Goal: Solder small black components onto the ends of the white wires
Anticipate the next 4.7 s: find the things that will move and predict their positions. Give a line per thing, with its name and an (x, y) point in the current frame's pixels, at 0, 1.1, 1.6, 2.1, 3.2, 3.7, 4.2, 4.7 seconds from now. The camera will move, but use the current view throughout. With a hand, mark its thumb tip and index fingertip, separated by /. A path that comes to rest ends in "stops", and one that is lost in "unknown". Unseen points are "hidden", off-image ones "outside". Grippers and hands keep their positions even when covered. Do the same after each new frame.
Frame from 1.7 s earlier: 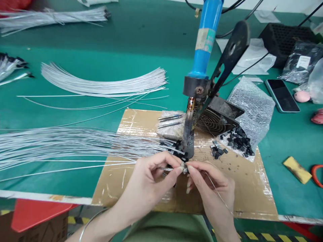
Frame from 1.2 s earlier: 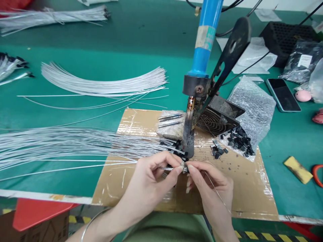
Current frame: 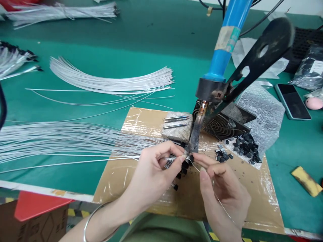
thin solder wire: (216, 197) (218, 193) (217, 192) (215, 193) (214, 192) (214, 192) (213, 195) (209, 194)
pair of white wires: (96, 159) (94, 156) (93, 156) (92, 156) (89, 157) (86, 158) stops
left hand: (185, 156)/(184, 164) (183, 152)/(183, 157) (183, 152)/(184, 158) (183, 152)/(184, 159) stops
right hand: (202, 170)/(204, 183) (202, 164)/(203, 177) (201, 164)/(201, 176) (198, 165)/(201, 177) (198, 165)/(199, 175) (197, 165)/(198, 175) (196, 166)/(196, 175) (194, 167)/(195, 172)

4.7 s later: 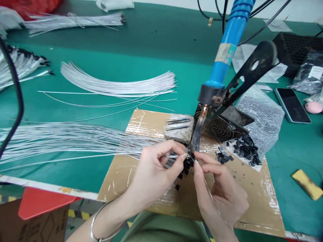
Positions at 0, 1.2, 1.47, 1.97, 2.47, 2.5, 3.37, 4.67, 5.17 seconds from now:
thin solder wire: (209, 193) (208, 193) (208, 194) (230, 186) (268, 196) (268, 198) hidden (212, 198) (211, 204)
pair of white wires: (97, 155) (94, 155) (94, 156) (89, 151) hidden hidden hidden hidden hidden
pair of white wires: hidden hidden hidden hidden hidden hidden (72, 114) (103, 152) (116, 154)
left hand: (184, 154)/(187, 161) (183, 154)/(187, 162) (182, 155)/(187, 163) (175, 155)/(178, 162) (144, 106)/(141, 106) (145, 104)/(140, 104) (148, 124)/(142, 132) (168, 171)/(159, 181) (182, 180)/(184, 190)
right hand: (195, 167)/(196, 172) (195, 165)/(195, 169) (196, 165)/(196, 169) (217, 163)/(219, 170) (250, 167)/(255, 174) (248, 166)/(254, 174) unknown

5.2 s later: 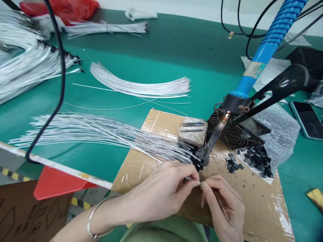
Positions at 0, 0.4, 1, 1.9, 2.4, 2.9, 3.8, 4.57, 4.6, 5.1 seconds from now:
thin solder wire: (222, 207) (235, 186) (225, 193) (226, 193) (227, 194) (226, 192) (229, 192) (227, 196) (227, 196) (228, 192)
pair of white wires: (135, 148) (129, 148) (132, 148) (131, 147) (131, 153) (131, 154) (131, 154) (133, 155) stops
left hand: (193, 181)/(195, 190) (199, 172)/(193, 181) (201, 172)/(196, 183) (199, 173)/(194, 185) (196, 170)/(196, 182) (196, 171)/(195, 183) (198, 174)/(193, 187) (198, 172)/(195, 182) (198, 172)/(195, 182) (195, 175)/(194, 187)
right hand: (204, 182)/(200, 197) (248, 177)/(217, 169) (208, 177)/(200, 176) (206, 177)/(200, 178) (209, 175)/(202, 175) (209, 174)/(202, 176) (206, 174)/(203, 180) (205, 180)/(201, 179) (206, 180)/(202, 179) (206, 180)/(203, 185)

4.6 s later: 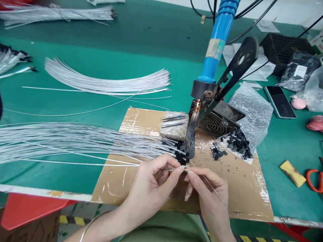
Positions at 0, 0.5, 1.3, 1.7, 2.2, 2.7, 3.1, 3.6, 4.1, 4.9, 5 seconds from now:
thin solder wire: (210, 184) (211, 180) (209, 187) (215, 184) (246, 184) (244, 185) (227, 187) (215, 189) (218, 192) (210, 189) (210, 187)
pair of white wires: (103, 161) (105, 159) (99, 168) (99, 169) (101, 166) (100, 165) (100, 165) (102, 165) (103, 164) (98, 156) (98, 155)
small black component: hidden hidden hidden hidden (227, 148) (214, 167) (198, 165) (187, 167) (188, 165) (183, 153) (184, 152)
left hand: (182, 166)/(181, 177) (179, 170)/(179, 182) (181, 166)/(182, 178) (179, 165)/(181, 171) (178, 166)/(182, 171) (180, 165)/(181, 171) (181, 166)/(181, 171) (185, 167)/(185, 175) (184, 164)/(184, 171) (182, 152)/(179, 158) (181, 152)/(179, 157)
right hand: (189, 173)/(186, 172) (189, 174)/(187, 179) (190, 171)/(185, 170) (206, 166)/(198, 165) (227, 151)/(225, 153) (214, 165)/(215, 166) (198, 163)/(198, 165) (190, 165)/(187, 165) (207, 166)/(192, 156) (197, 166)/(199, 179) (196, 165)/(199, 178)

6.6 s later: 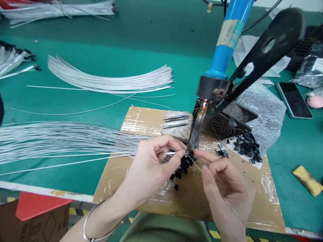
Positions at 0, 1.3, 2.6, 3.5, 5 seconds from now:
thin solder wire: (221, 196) (219, 198) (213, 198) (212, 198) (214, 194)
pair of white wires: (97, 157) (93, 159) (92, 157) (89, 157) hidden
left hand: (185, 152)/(183, 156) (183, 153)/(183, 158) (184, 154)/(185, 162) (182, 155)/(185, 162) (162, 145)/(169, 146)
right hand: (202, 167)/(205, 182) (201, 168)/(202, 182) (197, 169)/(198, 181) (195, 168)/(196, 178) (200, 171)/(201, 181)

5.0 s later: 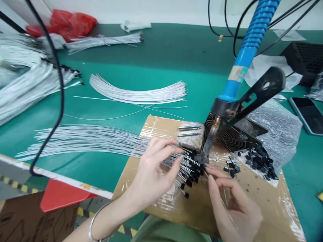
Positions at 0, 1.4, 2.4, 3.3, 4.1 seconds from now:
thin solder wire: (225, 204) (252, 210) (221, 219) (230, 205) (225, 197)
pair of white wires: hidden (115, 92) (128, 153) (133, 154) (133, 155)
left hand: (176, 151)/(182, 153) (159, 69)/(157, 71) (182, 182)/(175, 188) (199, 177)/(194, 183) (198, 179)/(195, 190)
right hand: (210, 179)/(211, 189) (232, 178)/(233, 182) (200, 189)/(199, 204) (209, 179)/(201, 176) (204, 183)/(199, 185)

